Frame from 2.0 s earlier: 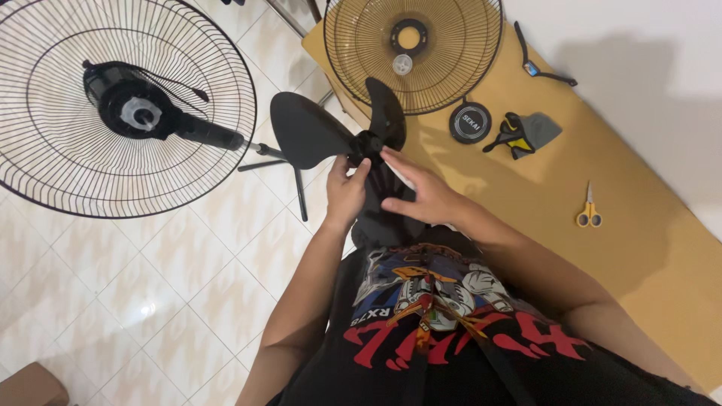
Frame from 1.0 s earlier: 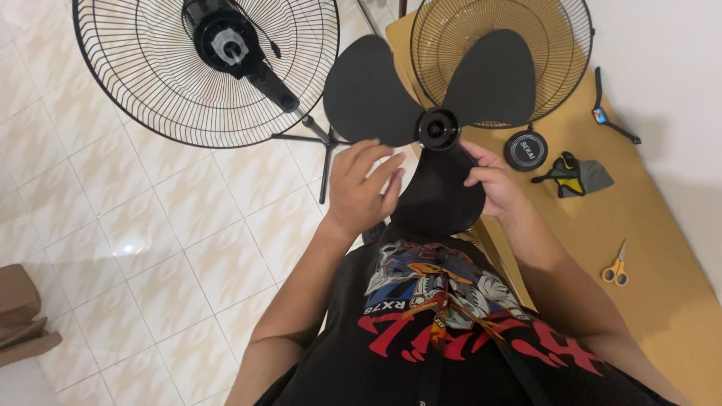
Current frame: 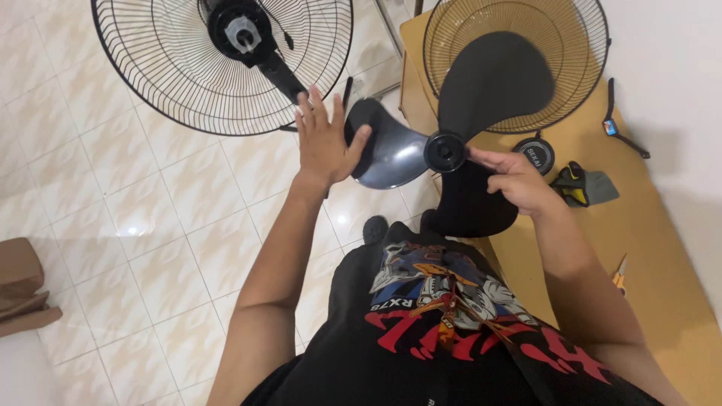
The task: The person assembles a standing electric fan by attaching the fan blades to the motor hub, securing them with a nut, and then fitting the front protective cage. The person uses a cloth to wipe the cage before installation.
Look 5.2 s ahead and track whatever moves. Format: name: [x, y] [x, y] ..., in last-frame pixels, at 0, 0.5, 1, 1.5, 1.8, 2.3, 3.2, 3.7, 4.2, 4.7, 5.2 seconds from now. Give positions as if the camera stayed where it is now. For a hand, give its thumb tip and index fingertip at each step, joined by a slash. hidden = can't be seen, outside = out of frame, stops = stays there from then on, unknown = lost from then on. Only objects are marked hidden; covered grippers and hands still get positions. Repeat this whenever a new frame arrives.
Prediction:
black three-blade fan propeller: [444, 152] [421, 144] [437, 165] [394, 151] [328, 151] [288, 189] [325, 203] [362, 181] [355, 187] [331, 228] [344, 210]
left hand: [373, 125]/[335, 85] [428, 172]/[411, 116] [438, 190]/[430, 142] [407, 175]/[382, 131] [350, 164]/[315, 147] [316, 198]/[288, 197] [340, 213]/[318, 199] [375, 198]/[350, 190] [365, 205]/[335, 198] [339, 244]/[308, 244] [340, 220]/[314, 224]
right hand: [491, 188]/[468, 152] [455, 171]/[448, 140] [498, 57]/[516, 5] [476, 65]/[491, 18] [426, 132]/[418, 122] [387, 184]/[347, 193] [348, 220]/[336, 197] [384, 190]/[367, 170] [375, 202]/[367, 180] [350, 246]/[341, 218] [369, 226]/[353, 197]

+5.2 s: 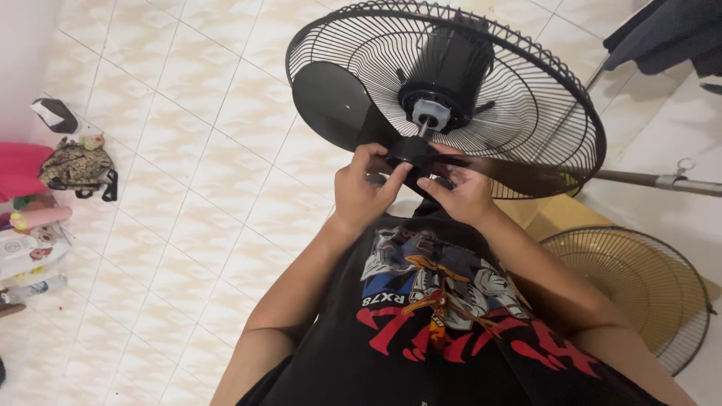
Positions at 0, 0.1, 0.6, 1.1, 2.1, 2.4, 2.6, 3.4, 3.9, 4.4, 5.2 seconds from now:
black three-blade fan propeller: [414, 156] [414, 153] [386, 145] [322, 144] [409, 32] [400, 76] [389, 89] [385, 86] [413, 43] [353, 10] outside
black standing fan with motor and rear cage: [435, 103] [435, 103] [435, 103] [435, 103] [483, 6] [462, 51] [451, 63] [435, 62] [444, 4] outside outside
left hand: [406, 166]/[382, 151] [404, 160]/[386, 146] [389, 153]/[370, 138] [350, 153]/[331, 128] outside [290, 105]/[377, 39] [277, 120]/[369, 63] [271, 127]/[359, 63] [272, 20]/outside outside outside
right hand: [423, 183]/[429, 145] [423, 181]/[427, 142] [529, 273]/[496, 225] [382, 168]/[402, 164] [422, 81]/[479, 59] [423, 116]/[444, 106] [413, 122]/[421, 121] [399, 115]/[425, 119] [448, 80]/[417, 88] [393, 64]/[420, 44] [422, 30]/[441, 7]

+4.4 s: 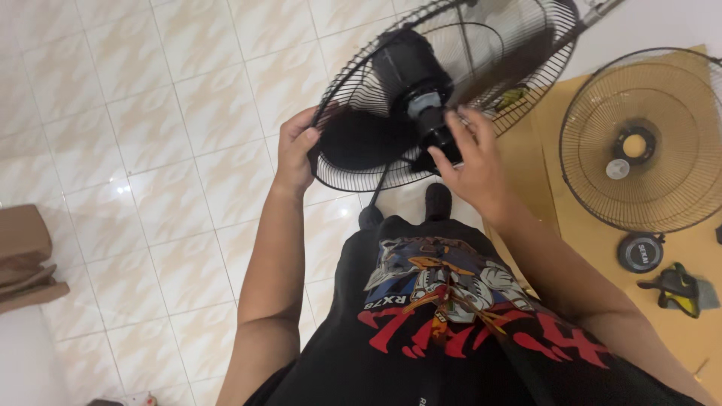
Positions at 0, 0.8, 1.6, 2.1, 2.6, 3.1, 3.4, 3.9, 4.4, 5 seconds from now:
black three-blade fan propeller: [435, 131] [422, 118] [408, 121] [392, 111] [406, 124] [430, 116] [468, 111] stops
translucent white plastic nut: [617, 169] [617, 169] [617, 169] [617, 169] [617, 169] [617, 169] [617, 169] [617, 169] [639, 152] [561, 161]
black standing fan with motor and rear cage: [421, 92] [403, 84] [401, 86] [398, 75] [404, 84] [410, 86] [435, 68] stops
left hand: [313, 129]/[333, 105] [303, 127]/[304, 107] [300, 130]/[304, 113] [300, 130]/[307, 111] [309, 132]/[310, 113] [313, 139]/[293, 113] [451, 206]/[443, 184] [523, 232]/[529, 214] [558, 209]/[556, 193] [502, 184]/[496, 178]
right hand: [439, 155]/[454, 127] [438, 121]/[444, 98] [456, 121]/[467, 69] [415, 120]/[428, 61] [407, 175]/[395, 125] [429, 169]/[455, 115] [490, 172]/[495, 153] [596, 160]/[607, 146] [602, 160]/[602, 147] [514, 169]/[521, 142]

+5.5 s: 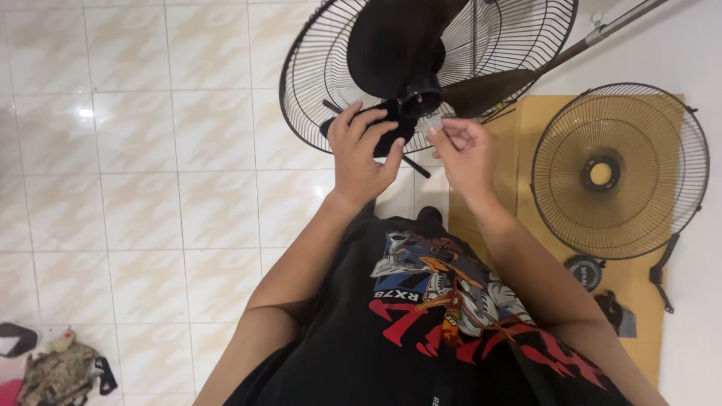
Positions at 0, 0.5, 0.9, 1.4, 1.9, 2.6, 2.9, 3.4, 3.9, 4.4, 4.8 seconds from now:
black three-blade fan propeller: [420, 98] [404, 97] [403, 100] [402, 97] [407, 99] [407, 102] [410, 103] [409, 105] [405, 100] [398, 89] [394, 97]
translucent white plastic nut: [435, 127] [404, 106] [397, 104] [396, 103] [403, 104] [404, 107] [407, 108] [405, 111] [405, 108] [398, 96] hidden
left hand: [400, 143]/[393, 125] [398, 125]/[391, 104] [395, 131]/[394, 106] [394, 127]/[387, 113] [393, 128]/[386, 116] [393, 130]/[388, 114] [394, 133]/[390, 115] [394, 133]/[387, 120] [402, 132]/[404, 112] [398, 119]/[403, 104] [397, 119]/[400, 103]
right hand: [435, 132]/[439, 126] [431, 108]/[426, 115] [411, 121]/[425, 114] [410, 129]/[411, 123] [417, 129]/[407, 122] [419, 128]/[414, 117] [414, 138]/[403, 128] [407, 151]/[403, 145] [439, 112]/[443, 95] [430, 121]/[421, 102] [429, 127]/[431, 106]

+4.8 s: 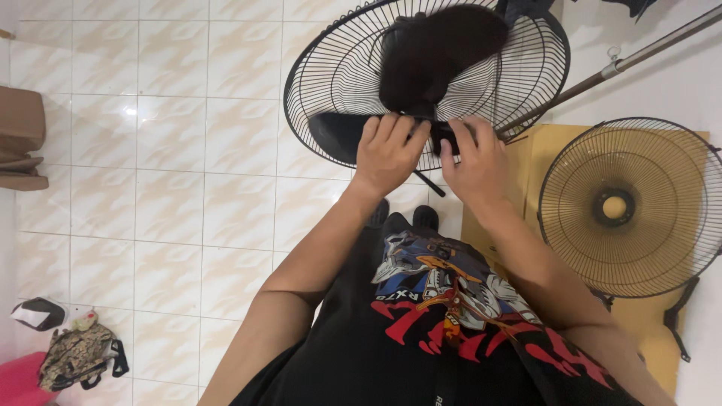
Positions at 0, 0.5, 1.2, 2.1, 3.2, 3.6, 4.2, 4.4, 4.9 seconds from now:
black three-blade fan propeller: [420, 117] [425, 107] [426, 122] [424, 126] [432, 126] [427, 121] stops
left hand: [420, 137]/[424, 122] [422, 138]/[426, 121] [427, 136]/[421, 130] [437, 138]/[409, 148] [417, 148]/[421, 134] [423, 144]/[420, 132] [415, 145]/[427, 127] [422, 138]/[424, 125] [412, 142]/[425, 122]
right hand: [449, 146]/[454, 126] [438, 143]/[442, 123] [453, 144]/[459, 123] [438, 172]/[449, 150] [444, 162]/[449, 155] [431, 159]/[436, 134] [446, 139]/[455, 122] [438, 137]/[449, 127] [435, 141]/[442, 132]

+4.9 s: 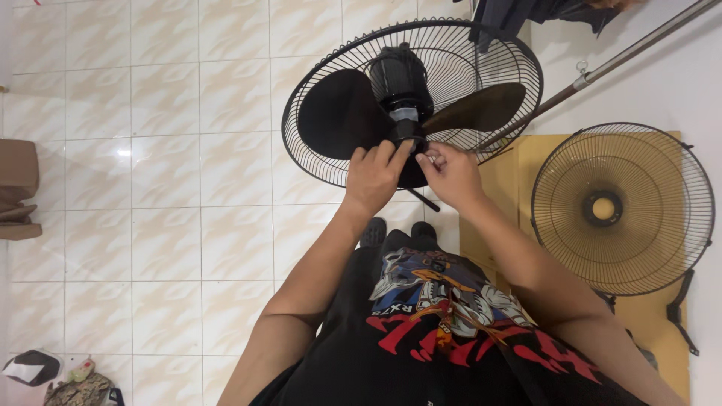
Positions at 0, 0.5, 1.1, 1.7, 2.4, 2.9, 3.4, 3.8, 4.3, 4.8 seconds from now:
left hand: [397, 160]/[408, 141] [410, 150]/[403, 140] [395, 184]/[378, 185] [380, 153]/[376, 163] [389, 145]/[381, 145] [388, 141]/[381, 143] [389, 140]/[380, 144] [393, 135]/[373, 145] [400, 125]/[387, 129] [411, 202]/[406, 190]
right hand: [420, 157]/[426, 148] [418, 156]/[423, 149] [421, 144]/[406, 161] [419, 143]/[411, 159] [407, 156]/[425, 161] [403, 159]/[425, 163] [405, 163]/[423, 164] [416, 167]/[421, 150] [414, 159]/[420, 147] [436, 160]/[437, 149]

